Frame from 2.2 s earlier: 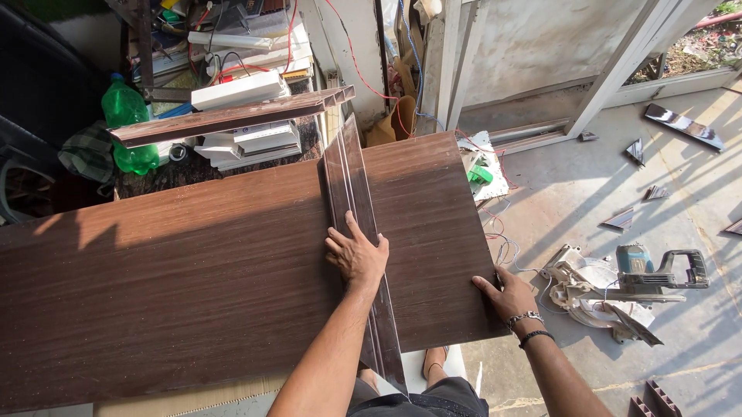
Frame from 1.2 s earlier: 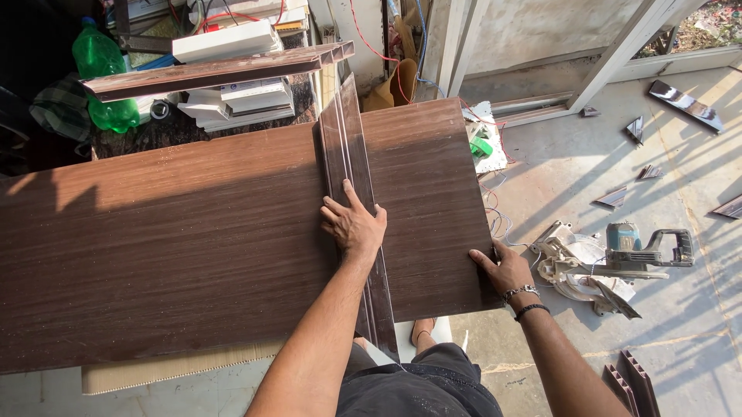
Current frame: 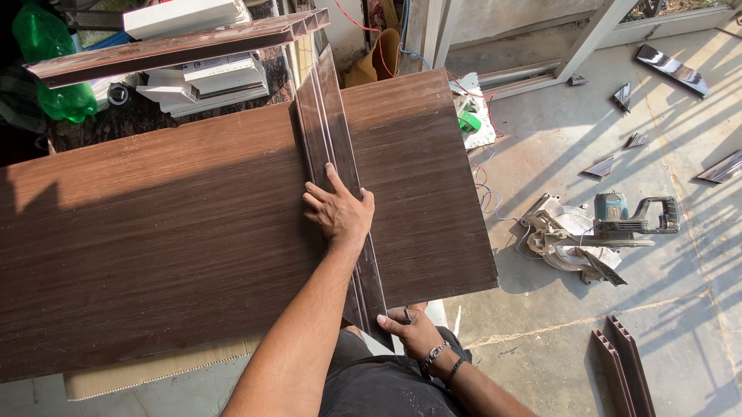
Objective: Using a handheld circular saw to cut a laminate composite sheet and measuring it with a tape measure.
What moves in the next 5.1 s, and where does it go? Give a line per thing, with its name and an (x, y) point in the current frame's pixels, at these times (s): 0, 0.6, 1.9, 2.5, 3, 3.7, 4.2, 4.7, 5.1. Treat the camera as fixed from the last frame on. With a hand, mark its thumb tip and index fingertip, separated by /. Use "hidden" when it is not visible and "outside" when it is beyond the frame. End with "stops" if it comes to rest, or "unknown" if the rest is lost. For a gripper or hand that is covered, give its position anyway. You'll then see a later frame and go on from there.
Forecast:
slim utility knife: (408, 315) (407, 314) (339, 99) (336, 98) (352, 174) (384, 297) (423, 291) (342, 99) (346, 132)
left hand: (364, 193)/(326, 164) (364, 192)/(326, 163) (344, 177)/(315, 163) (341, 178)/(315, 163) (338, 177)/(315, 161) (347, 178)/(324, 162) (343, 176)/(321, 160) stops
right hand: (379, 318)/(380, 322) (379, 315)/(379, 321) (336, 96)/(336, 91) (338, 94)/(336, 100) (355, 177)/(351, 167) (393, 308)/(385, 285) (420, 301)/(417, 272) (340, 100)/(338, 90) (351, 139)/(346, 126)

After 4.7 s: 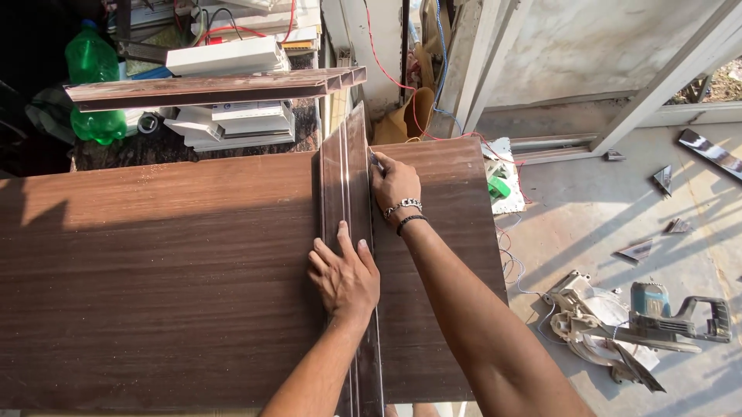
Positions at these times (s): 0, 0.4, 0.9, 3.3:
brown mitred frame profile: (354, 264) (352, 262) (355, 265) (230, 71)
slim utility knife: (376, 163) (375, 197) (390, 416) (426, 291)
left hand: (361, 243)/(339, 223) (360, 245)/(339, 224) (364, 249)/(344, 229) (265, 329)/(276, 256)
right hand: (373, 165)/(372, 154) (380, 205)/(375, 191) outside/(397, 413) (412, 299)/(420, 285)

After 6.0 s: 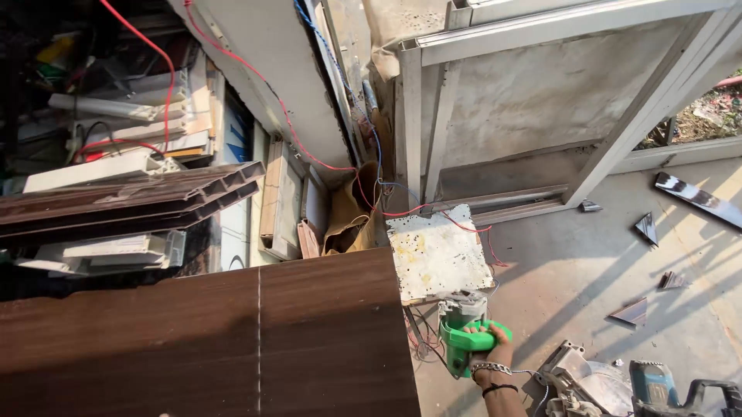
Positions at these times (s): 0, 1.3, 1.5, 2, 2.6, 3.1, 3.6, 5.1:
green handheld circular saw: (467, 334) outside outside outside outside outside outside outside
left hand: outside/(207, 373) outside outside outside outside outside outside outside
right hand: (494, 330)/(491, 331) outside outside outside outside outside outside outside

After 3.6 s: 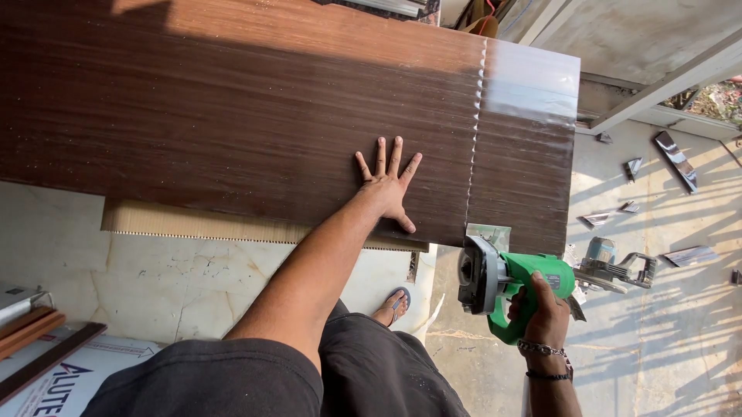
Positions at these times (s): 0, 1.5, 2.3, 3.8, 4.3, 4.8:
green handheld circular saw: (510, 284) (500, 275) (500, 269) (496, 246) (496, 242) (495, 234)
right hand: (538, 275)/(521, 291) (536, 264)/(524, 273) (536, 256)/(524, 265) (533, 232)/(521, 246) (533, 227)/(521, 239) (531, 218)/(523, 227)

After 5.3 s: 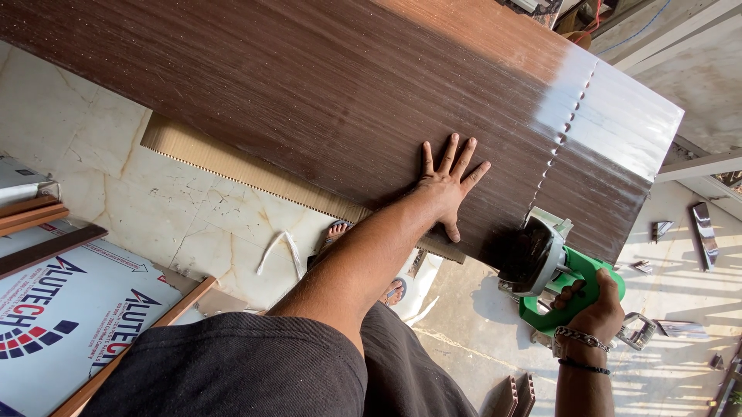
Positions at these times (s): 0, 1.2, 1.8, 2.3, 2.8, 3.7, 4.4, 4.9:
green handheld circular saw: (554, 273) (560, 256) (560, 246) (561, 240) (563, 234) (565, 221) (566, 207) (567, 201)
right hand: (604, 272)/(587, 278) (609, 254)/(599, 252) (612, 243)/(598, 247) (613, 236)/(599, 241) (615, 230)/(600, 235) (619, 217)/(604, 221) (621, 202)/(605, 210) (624, 195)/(608, 204)

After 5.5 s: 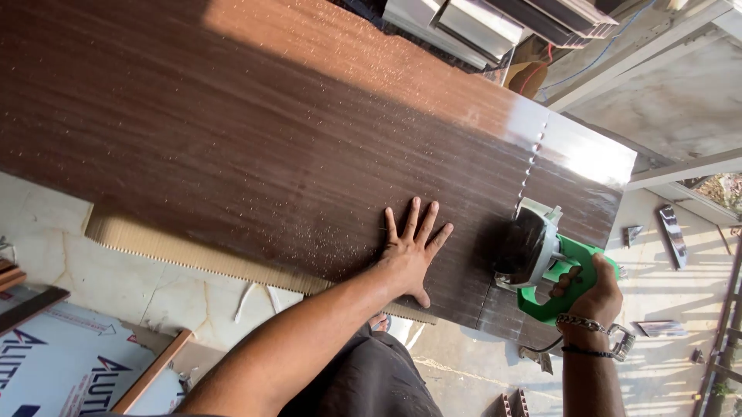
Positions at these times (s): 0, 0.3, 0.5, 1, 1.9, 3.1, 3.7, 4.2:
green handheld circular saw: (548, 257) (547, 249) (547, 246) (548, 242) (555, 229) (559, 209) (561, 195) (564, 187)
left hand: (422, 310)/(451, 223) (422, 305)/(449, 219) (422, 303)/(448, 217) (422, 300)/(449, 215) (422, 300)/(448, 214) (423, 295)/(449, 212) stops
right hand: (601, 257)/(585, 261) (599, 247)/(581, 254) (597, 245)/(578, 253) (599, 241)/(580, 250) (605, 224)/(584, 234) (610, 202)/(593, 210) (613, 188)/(598, 195) (615, 179)/(601, 186)

